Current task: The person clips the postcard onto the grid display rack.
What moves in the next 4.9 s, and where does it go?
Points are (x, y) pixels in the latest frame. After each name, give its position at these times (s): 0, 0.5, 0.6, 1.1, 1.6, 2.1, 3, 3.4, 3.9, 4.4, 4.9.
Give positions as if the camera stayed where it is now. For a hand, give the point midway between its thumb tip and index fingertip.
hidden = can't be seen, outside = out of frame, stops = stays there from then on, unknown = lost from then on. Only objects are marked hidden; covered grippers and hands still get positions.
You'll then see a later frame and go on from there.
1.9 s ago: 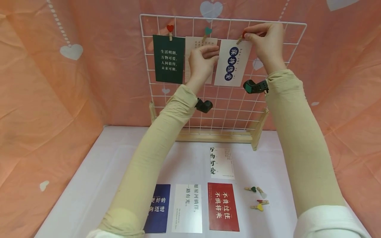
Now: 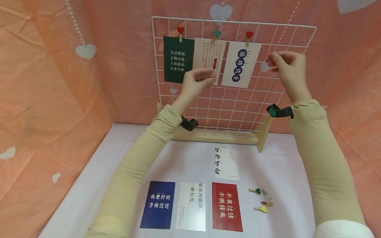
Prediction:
left hand: (212, 74) (206, 100) (205, 108) (201, 127) (202, 137) (201, 145) (207, 148) (210, 147) (212, 148) stops
right hand: (268, 54) (271, 72) (270, 79) (273, 112) (271, 138) (267, 156) (259, 177) (257, 180) (255, 185) (254, 188) (253, 189)

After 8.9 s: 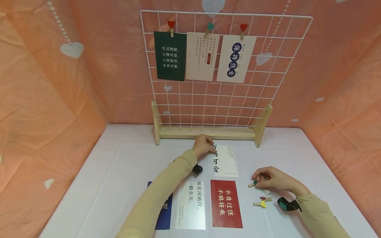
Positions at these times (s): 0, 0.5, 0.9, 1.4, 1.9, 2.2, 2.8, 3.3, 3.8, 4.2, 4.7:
white postcard with green calligraphy: (226, 161) (226, 158) (226, 153) (225, 151) (225, 151) (225, 151) (223, 148) (221, 147) (221, 145) (223, 144) (230, 134)
dark green heart clothespin: (254, 183) (254, 183) (254, 183) (254, 184) (253, 184) (253, 182) (255, 176) (256, 171) (260, 160) (261, 155) (264, 144)
left hand: (213, 149) (215, 145) (215, 142) (213, 140) (213, 141) (214, 141) (211, 139) (211, 136) (211, 134) (213, 130) (218, 122)
right hand: (252, 183) (253, 184) (253, 183) (253, 183) (253, 183) (253, 181) (256, 176) (256, 171) (260, 159) (260, 154) (264, 144)

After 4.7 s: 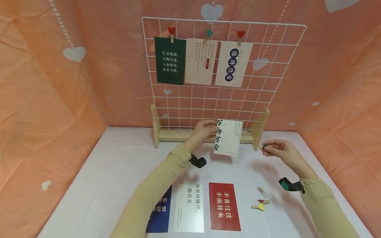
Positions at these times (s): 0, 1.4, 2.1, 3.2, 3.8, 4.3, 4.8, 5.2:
white postcard with green calligraphy: (228, 138) (252, 88) (261, 78) (264, 67) stops
dark green heart clothespin: (262, 147) (279, 68) (284, 54) (282, 41) (280, 40) stops
left hand: (217, 125) (240, 76) (249, 64) (252, 54) stops
right hand: (262, 147) (280, 67) (285, 51) (284, 36) (282, 35) stops

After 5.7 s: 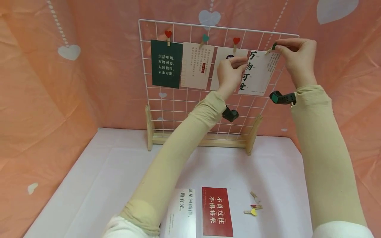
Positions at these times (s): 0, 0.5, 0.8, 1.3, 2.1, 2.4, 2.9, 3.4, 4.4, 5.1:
left hand: (245, 61) (242, 67) (239, 71) (229, 79) (200, 100) (188, 109) (170, 129) (156, 142) (141, 167) (137, 174)
right hand: (274, 44) (284, 43) (287, 44) (287, 49) (280, 68) (276, 75) (269, 97) (266, 119) (259, 160) (258, 173)

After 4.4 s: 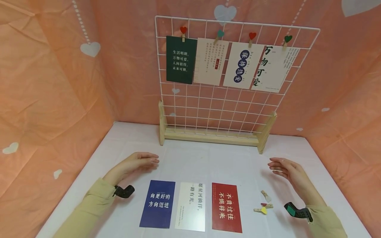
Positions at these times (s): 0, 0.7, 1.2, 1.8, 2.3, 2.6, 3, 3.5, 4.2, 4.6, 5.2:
blue postcard with white text: (158, 204) (158, 204) (158, 204) (158, 204) (158, 204) (158, 204) (158, 202) (158, 201) (160, 198) (161, 194) (163, 192)
left hand: (153, 160) (149, 166) (148, 170) (149, 178) (152, 183) (153, 184) (153, 184) (152, 182) (151, 181) (151, 177) (153, 175)
right hand: (271, 159) (270, 173) (272, 179) (271, 183) (270, 184) (270, 184) (270, 185) (270, 185) (269, 186) (267, 191) (266, 196)

